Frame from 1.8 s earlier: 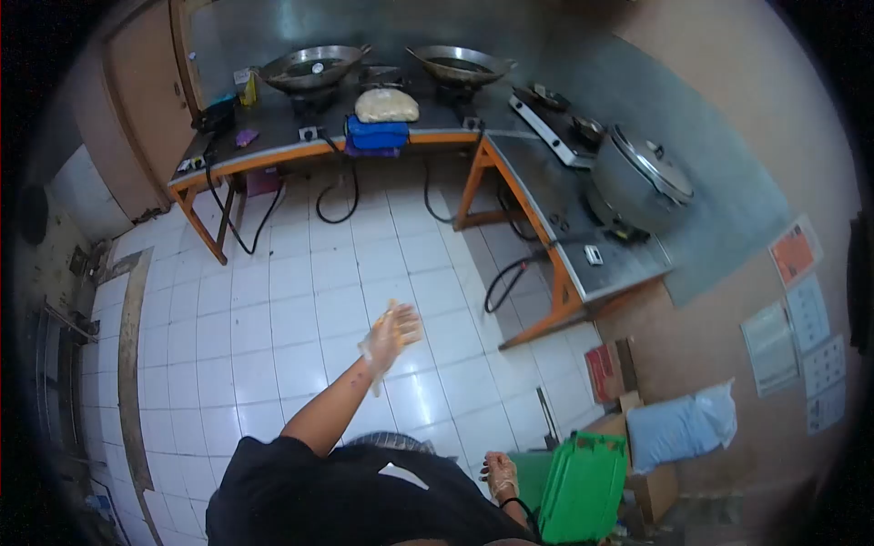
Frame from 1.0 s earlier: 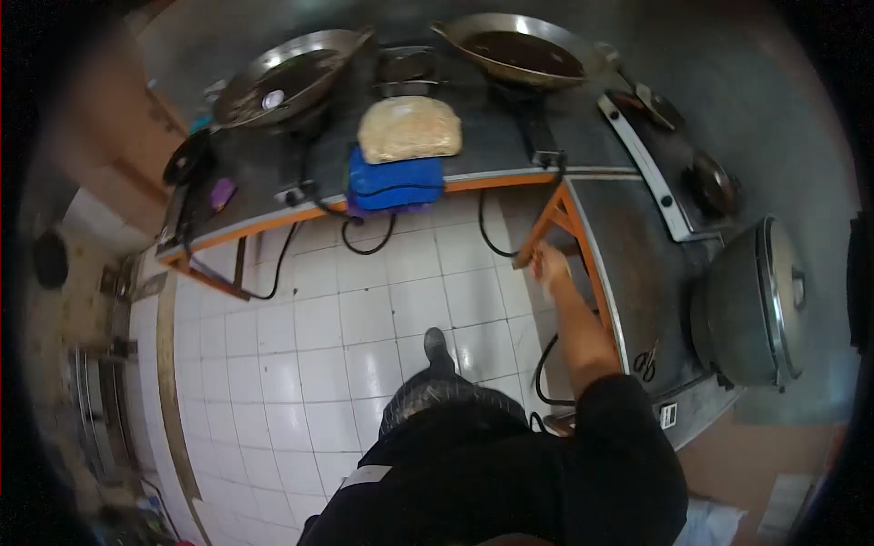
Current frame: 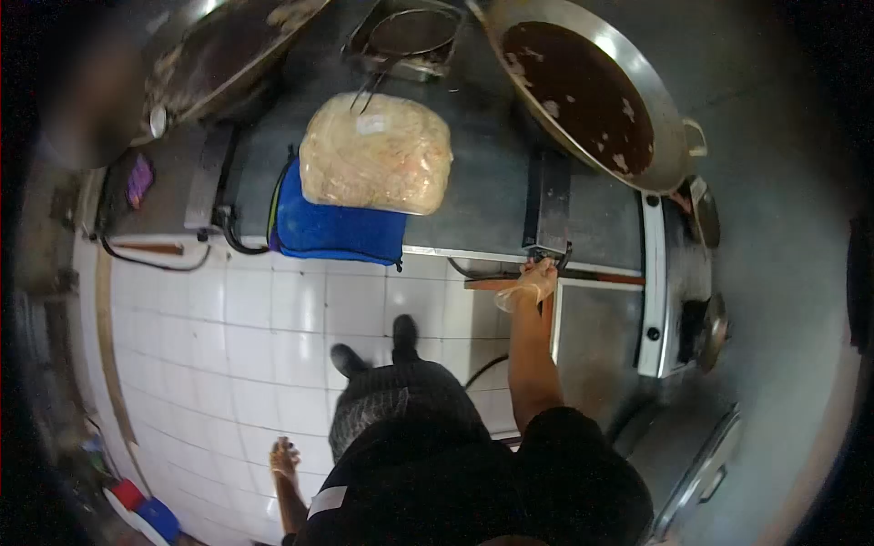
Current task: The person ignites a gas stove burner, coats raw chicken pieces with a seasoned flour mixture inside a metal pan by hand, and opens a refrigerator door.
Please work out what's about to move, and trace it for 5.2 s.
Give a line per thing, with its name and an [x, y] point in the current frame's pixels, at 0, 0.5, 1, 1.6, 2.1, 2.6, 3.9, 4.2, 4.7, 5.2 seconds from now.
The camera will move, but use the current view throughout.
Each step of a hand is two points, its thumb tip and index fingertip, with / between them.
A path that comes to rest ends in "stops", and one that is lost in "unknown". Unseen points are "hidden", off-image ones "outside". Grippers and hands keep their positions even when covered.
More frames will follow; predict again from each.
black stove burner knob: [542, 259] [529, 261] [540, 260] [530, 260] [523, 260] [526, 260] [532, 261] [529, 260] [526, 261] [528, 269]
left hand: [280, 438]/[284, 439] [288, 446]/[295, 448] [276, 447]/[282, 450] [279, 450]/[284, 450] [280, 450]/[285, 450] [283, 450]/[288, 450] [277, 448]/[280, 447] [280, 450]/[283, 450] [281, 456]/[286, 454] [343, 488]/[347, 487]
right hand: [548, 260]/[539, 261] [543, 257]/[533, 262] [547, 256]/[552, 266] [510, 287]/[528, 272] [492, 290]/[523, 260] [537, 257]/[521, 262] [537, 255]/[528, 263] [537, 256]/[528, 262] [527, 257]/[524, 268] [528, 266]/[525, 275]

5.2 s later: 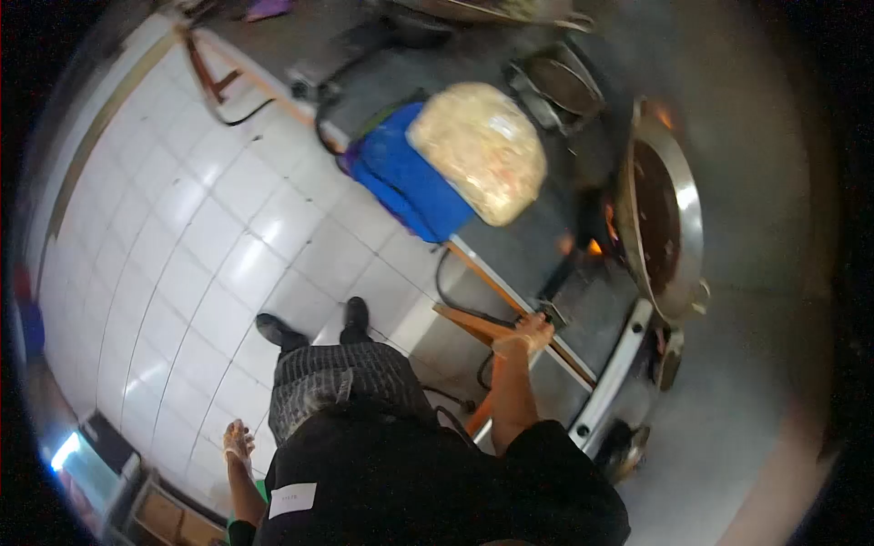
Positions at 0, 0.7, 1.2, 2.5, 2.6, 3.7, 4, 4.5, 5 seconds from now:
left hand: [236, 419]/[239, 420] [203, 519]/[204, 513] [174, 545]/[174, 542] unknown
right hand: [542, 316]/[535, 322] [181, 359]/[199, 345] [105, 503]/[104, 490] unknown

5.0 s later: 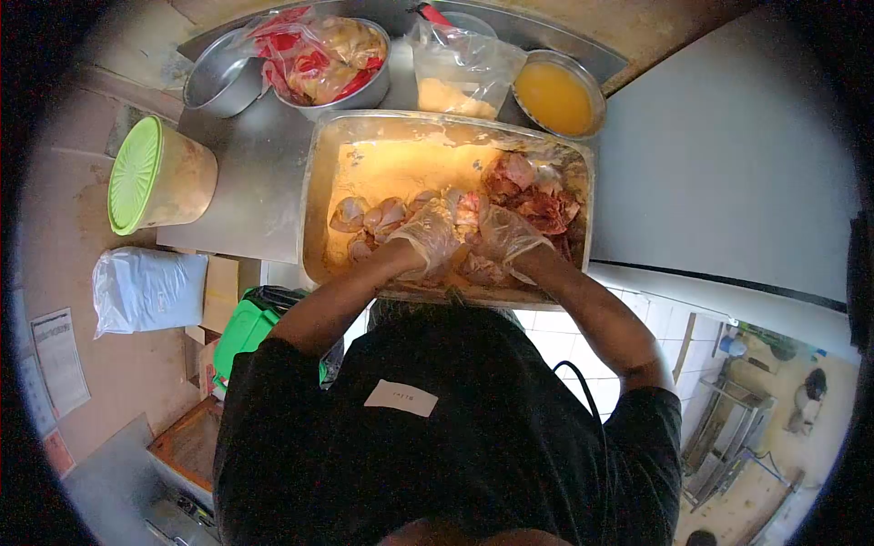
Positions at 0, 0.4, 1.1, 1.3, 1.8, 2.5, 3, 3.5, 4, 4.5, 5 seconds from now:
raw chicken piece with red flesh: [467, 212] [471, 200] [468, 198] [458, 217] [478, 229] [479, 223] [440, 195] [425, 189] [423, 196] [422, 202] [420, 209]
small pale raw chicken piece: hidden hidden hidden hidden hidden hidden hidden [502, 177] [476, 204] [476, 233] [468, 208]
left hand: [468, 237]/[462, 201] [450, 245]/[450, 236] [464, 226]/[464, 206] [459, 233]/[468, 216] [463, 250]/[445, 248] [442, 261]/[437, 257] [444, 226]/[434, 184] [451, 200]/[443, 183] [494, 197]/[493, 187] [454, 246]/[452, 232] [465, 218]/[450, 197]
right hand: [471, 237]/[480, 208] [476, 224]/[483, 202] [469, 220]/[481, 182] [463, 242]/[466, 209] [472, 257]/[474, 226] [468, 248]/[472, 223] [493, 189]/[494, 155] [507, 191]/[506, 160] [480, 216]/[486, 182] [479, 246]/[470, 228] [478, 225]/[484, 197]

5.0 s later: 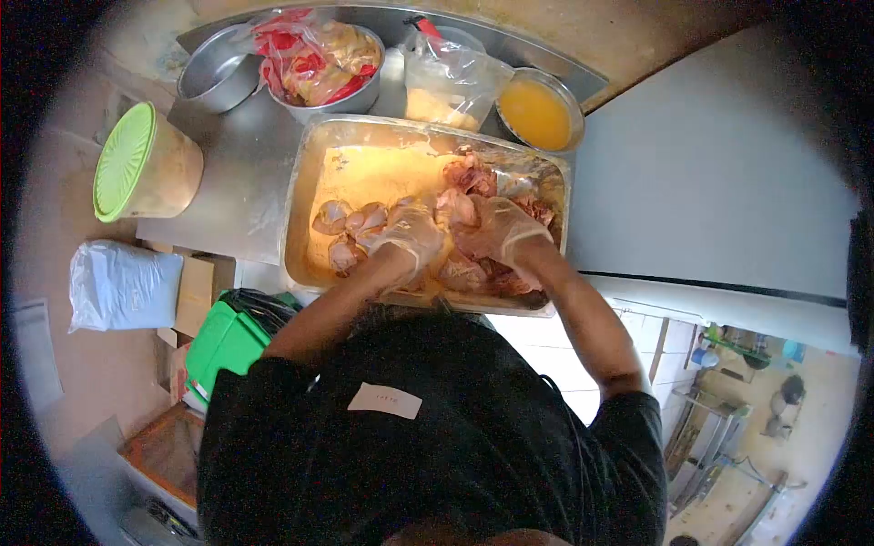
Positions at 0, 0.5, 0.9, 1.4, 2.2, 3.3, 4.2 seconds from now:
small pale raw chicken piece: [455, 209] [435, 193] stops
pink raw chicken piece: hidden [495, 189] [473, 217] [475, 227] [467, 228] [397, 171] [411, 186]
raw chicken thigh: hidden hidden hidden hidden hidden [521, 225] [467, 233]
left hand: [448, 222]/[433, 202] [436, 192]/[422, 171] [471, 230]/[464, 212] [475, 254]/[468, 205] [459, 246]/[447, 199] [426, 199]/[399, 154] [467, 253]/[457, 208]
right hand: [460, 228]/[466, 203] [482, 186]/[493, 174] [464, 236]/[459, 222] [463, 255]/[476, 199] [461, 254]/[461, 229] [513, 227]/[513, 207] [474, 261]/[473, 230]

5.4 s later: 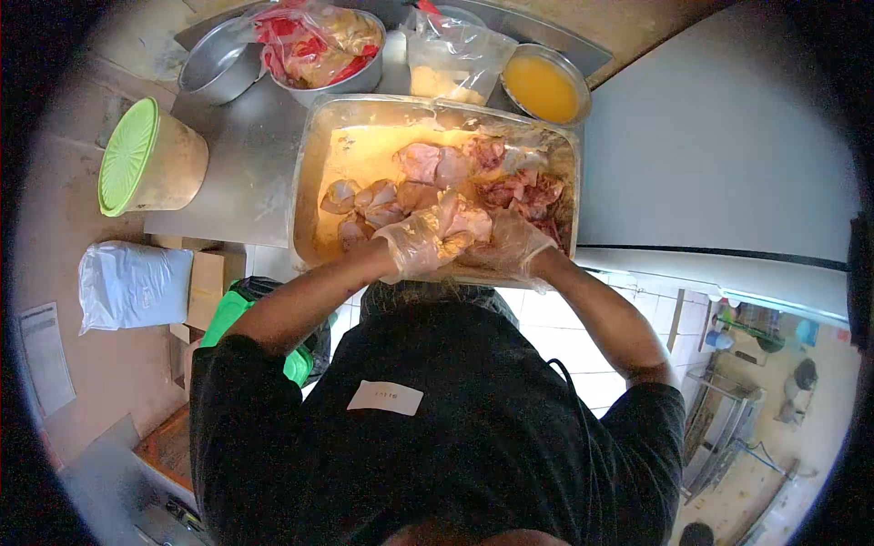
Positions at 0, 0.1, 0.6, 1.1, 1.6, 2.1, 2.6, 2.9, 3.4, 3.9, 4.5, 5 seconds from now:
raw chicken thigh: [468, 222] [471, 221] [487, 209] [461, 143] [466, 149] stops
large pink raw chicken piece: hidden hidden hidden [531, 185] [495, 197] [473, 223] [468, 219] [468, 217] [443, 186] [446, 164] stops
raw chicken piece with yellow coating: hidden hidden hidden hidden hidden hidden hidden hidden hidden [503, 181] [497, 202] [482, 228]
left hand: [468, 242]/[451, 193] [470, 240]/[455, 198] [476, 226]/[467, 192] [460, 148]/[444, 112] [513, 197]/[504, 180] [462, 237]/[452, 219] [455, 229]/[454, 222] [466, 218]/[465, 211] [458, 200]/[452, 182] [419, 160]/[409, 146] [494, 194]/[499, 195] [486, 243]/[479, 229]
right hand: [468, 248]/[464, 228] [469, 245]/[470, 224] [487, 238]/[501, 232] [526, 181]/[525, 160] [506, 212]/[498, 189] [477, 240]/[479, 213] [475, 231]/[478, 211] [474, 222]/[478, 199] [495, 205]/[513, 170] [503, 194]/[503, 173] [501, 213]/[509, 175] [475, 254]/[468, 227]

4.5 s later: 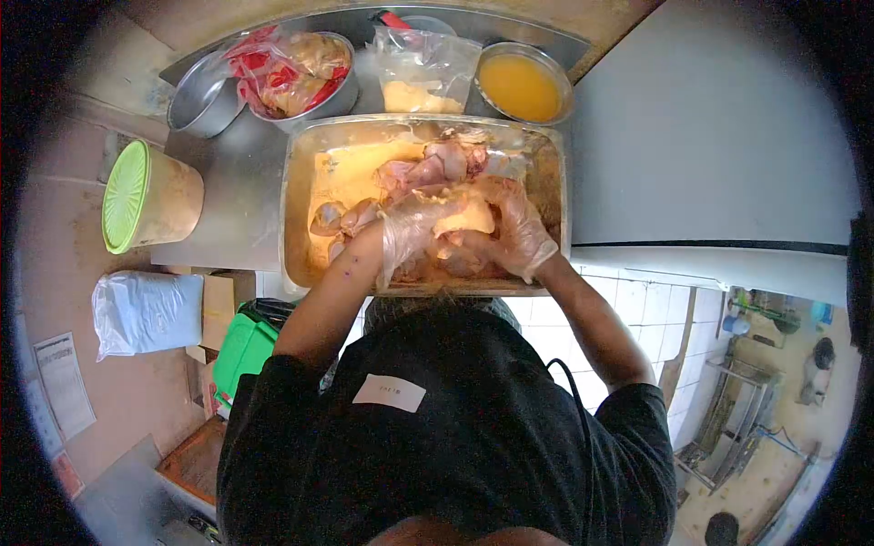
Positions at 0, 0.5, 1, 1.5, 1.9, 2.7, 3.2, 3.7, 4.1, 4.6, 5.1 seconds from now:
raw chicken piece with yellow coating: [464, 216] [461, 240] [464, 237] [470, 200] [441, 146] [453, 165] stops
raw chicken piece with skin: [466, 261] [466, 261] [466, 261] [466, 261] [466, 261] [458, 256] [438, 228] [431, 215] [415, 233] [345, 212] [355, 208]
rounded pale raw chicken piece: hidden hidden hidden hidden hidden [506, 213] [506, 213] [506, 212] [505, 211] [505, 211] [468, 204]
left hand: [465, 206]/[474, 206] [468, 254]/[462, 240] [467, 252]/[465, 238] [476, 243]/[466, 219] [461, 158]/[445, 127] [412, 195]/[412, 186] [438, 235]/[439, 231] [417, 226]/[402, 218] [401, 245]/[396, 216] [361, 218]/[344, 189] [451, 215]/[450, 192]
right hand: [469, 227]/[474, 186] [458, 266]/[451, 239] [459, 264]/[452, 226] [475, 230]/[485, 212] [482, 193]/[501, 157] [451, 268]/[461, 253] [447, 245]/[449, 220] [432, 233]/[432, 206] [425, 257]/[419, 215] [494, 225]/[492, 201] [486, 220]/[479, 199]

